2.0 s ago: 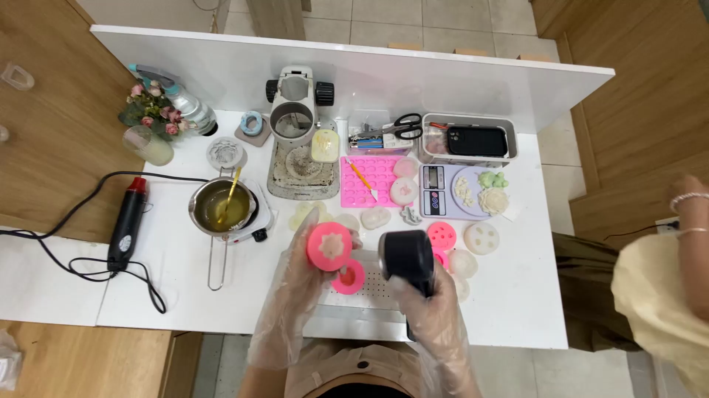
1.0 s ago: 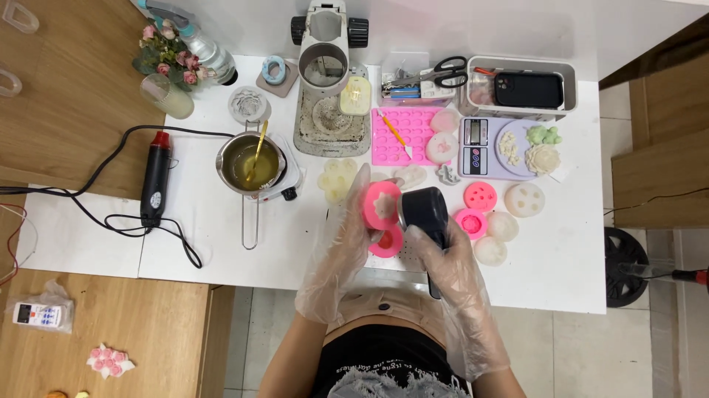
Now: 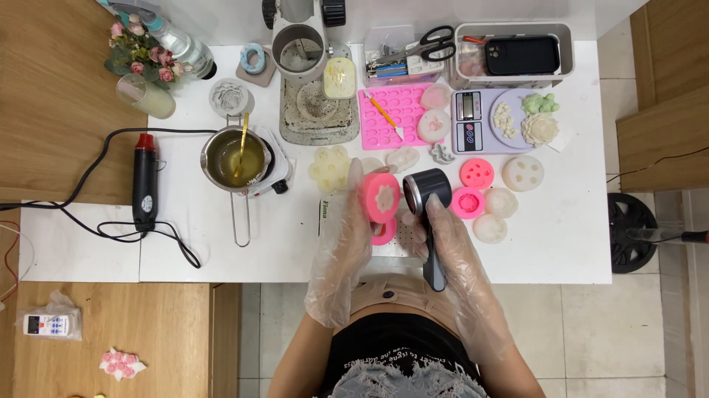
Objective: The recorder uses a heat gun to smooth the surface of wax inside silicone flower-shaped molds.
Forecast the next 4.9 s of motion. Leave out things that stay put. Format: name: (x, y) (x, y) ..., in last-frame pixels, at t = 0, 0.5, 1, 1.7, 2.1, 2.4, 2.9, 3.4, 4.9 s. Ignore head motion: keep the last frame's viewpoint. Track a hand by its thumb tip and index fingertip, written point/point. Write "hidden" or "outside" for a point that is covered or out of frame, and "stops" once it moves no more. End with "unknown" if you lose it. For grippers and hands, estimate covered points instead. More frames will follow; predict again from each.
round pink silicone flower mold with white wax: (381, 197) (377, 195) (367, 194) (371, 198) (367, 196) (372, 197) (375, 196) stops
dark handheld blower with round head: (429, 210) (442, 209) (448, 212) (450, 214) (447, 213) (442, 214) (433, 217) (433, 217) (443, 214)
left hand: (353, 176)/(390, 174) (343, 171)/(392, 167) (332, 157)/(391, 163) (336, 162)/(392, 164) (332, 172)/(378, 162) (340, 180)/(380, 169) (345, 176)/(385, 170) (345, 177)/(380, 167) (347, 175)/(379, 164)
right hand: (435, 198)/(419, 228) (451, 197)/(418, 221) (458, 199)/(424, 222) (460, 200)/(427, 223) (459, 201)/(424, 225) (452, 200)/(419, 223) (440, 204)/(411, 229) (440, 207)/(413, 229) (449, 205)/(422, 225)

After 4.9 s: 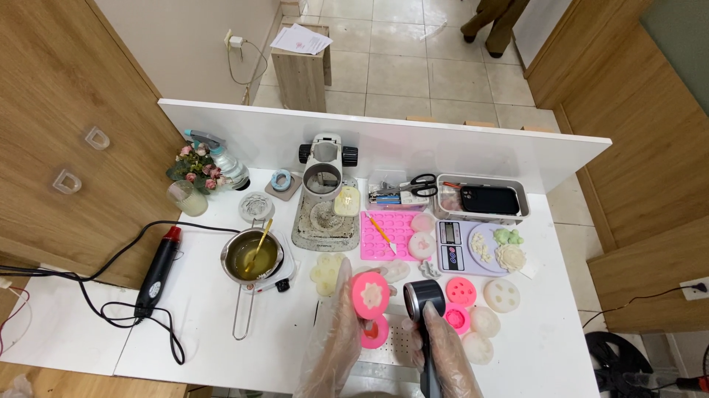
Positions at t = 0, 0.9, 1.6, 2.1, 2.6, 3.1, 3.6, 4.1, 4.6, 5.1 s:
round pink silicone flower mold with white wax: (370, 295) (366, 294) (362, 288) (361, 289) (359, 290) (356, 291) (358, 290) (358, 289) (359, 285) (354, 280)
dark handheld blower with round head: (425, 316) (433, 309) (415, 305) (420, 300) (427, 309) (408, 310) (407, 307) (406, 311) (418, 305) (421, 295)
left hand: (346, 277)/(372, 271) (344, 278)/(372, 273) (338, 272)/(363, 268) (336, 276)/(340, 260) (336, 277)/(338, 259) (334, 277)/(350, 267) (334, 277)/(336, 259) (335, 278)/(335, 261) (336, 275)/(341, 258) (338, 319)/(350, 298)
right hand: (430, 308)/(408, 326) (439, 300)/(418, 317) (421, 304)/(405, 329) (427, 301)/(412, 322) (432, 302)/(410, 312) (411, 310)/(401, 327) (408, 306)/(400, 325) (408, 309)/(398, 325) (425, 299)/(401, 320) (424, 290)/(404, 307)

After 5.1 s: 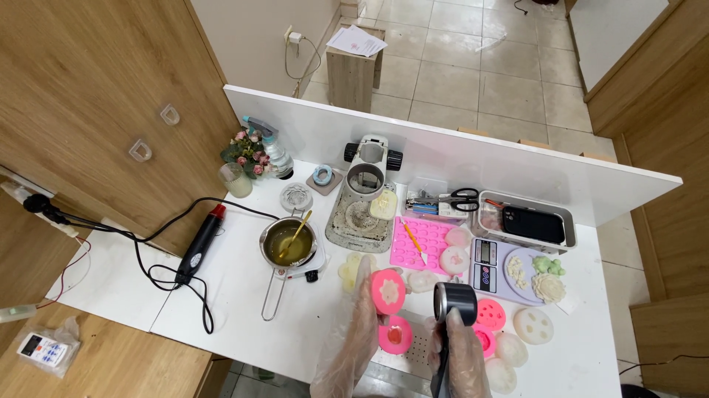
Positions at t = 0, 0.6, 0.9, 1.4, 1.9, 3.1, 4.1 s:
round pink silicone flower mold with white wax: (388, 291) (393, 298) (393, 298) (396, 298) (396, 301) (394, 298) (401, 303)
dark handheld blower with round head: (453, 317) (455, 324) (458, 325) (470, 323) (473, 326) (466, 326) (461, 320)
left hand: (368, 327)/(380, 308) (376, 290)/(389, 285) (373, 287)/(395, 292) (373, 279)/(388, 272) (374, 287)/(397, 293) (371, 286)/(391, 284) (382, 283)/(405, 281)
right hand: (458, 313)/(434, 327) (446, 327)/(445, 327) (449, 328)/(446, 328) (463, 319)/(451, 331) (464, 322)/(452, 335) (457, 326)/(448, 341) (457, 320)/(443, 336)

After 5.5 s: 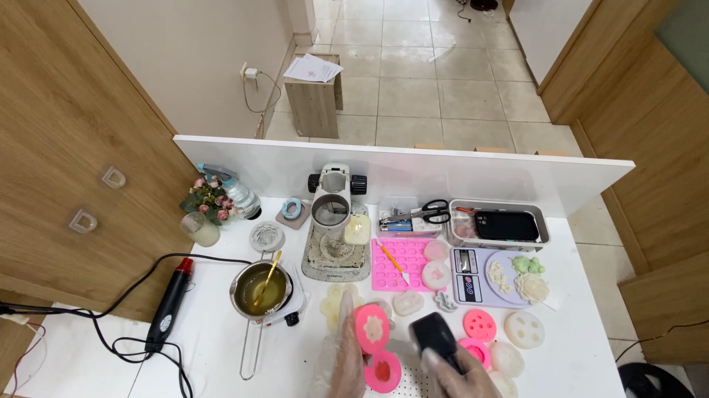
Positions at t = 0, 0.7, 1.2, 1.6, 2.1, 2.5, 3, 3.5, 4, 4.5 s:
round pink silicone flower mold with white wax: (372, 328) (373, 329) (366, 328) (360, 326) stops
dark handheld blower with round head: (435, 343) (441, 340) (427, 344) (425, 341) (430, 344) (423, 346) (456, 315) (447, 321) (423, 332) (423, 330)
left hand: (346, 313)/(358, 297) (349, 313)/(368, 298) (342, 316)/(362, 303) (336, 316)/(361, 304) (335, 316)/(359, 305) (335, 316)/(358, 308) (335, 307)/(341, 289) (329, 304)/(353, 296) (335, 303)/(358, 297) (340, 312)/(350, 299)
right hand: (430, 357)/(428, 349) (423, 359)/(419, 359) (426, 355)/(420, 365) (422, 351)/(412, 361) (419, 361)/(417, 361) (412, 368)/(412, 356) (443, 329)/(442, 338) (445, 346)/(447, 336) (424, 339)/(429, 333) (412, 351)/(418, 336)

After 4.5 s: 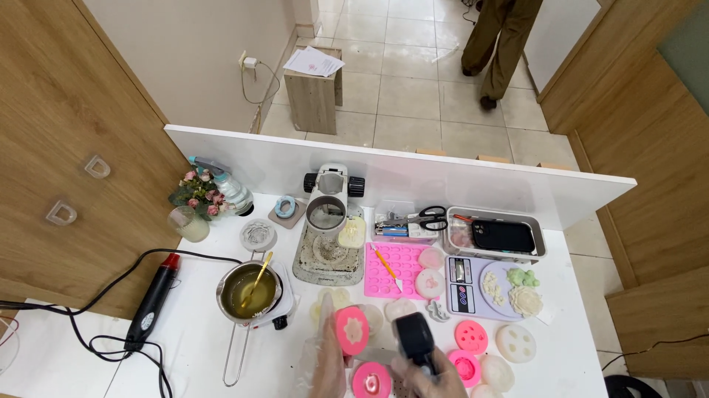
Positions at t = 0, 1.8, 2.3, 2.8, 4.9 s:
round pink silicone flower mold with white wax: (351, 329) hidden hidden (365, 339) hidden
dark handheld blower with round head: (414, 341) (414, 346) (422, 345) (412, 345) (434, 355)
right hand: (403, 362)/(409, 346) (405, 376)/(404, 345) (409, 369)/(411, 344) (398, 375)/(397, 348) (418, 379)/(426, 354)

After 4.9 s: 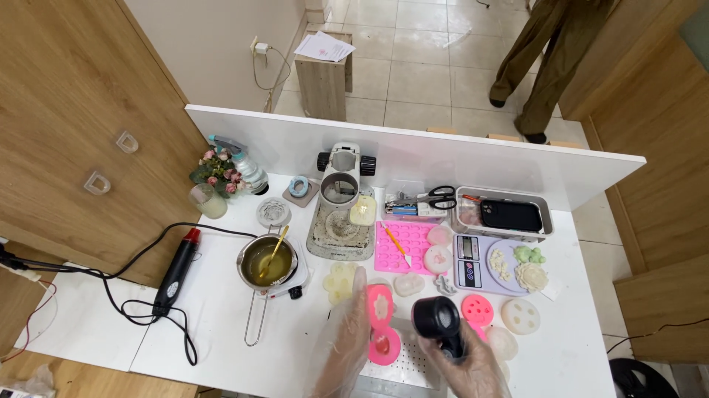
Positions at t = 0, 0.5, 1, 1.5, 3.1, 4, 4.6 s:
dark handheld blower with round head: (439, 323) (432, 311) (418, 313) (417, 314) (416, 304) (416, 303) (420, 311)
right hand: (423, 345)/(431, 322) (413, 339)/(419, 317) (409, 337)/(414, 315) (411, 336)/(415, 319) (408, 333)/(414, 310) (407, 330)/(413, 304) (415, 339)/(419, 311)

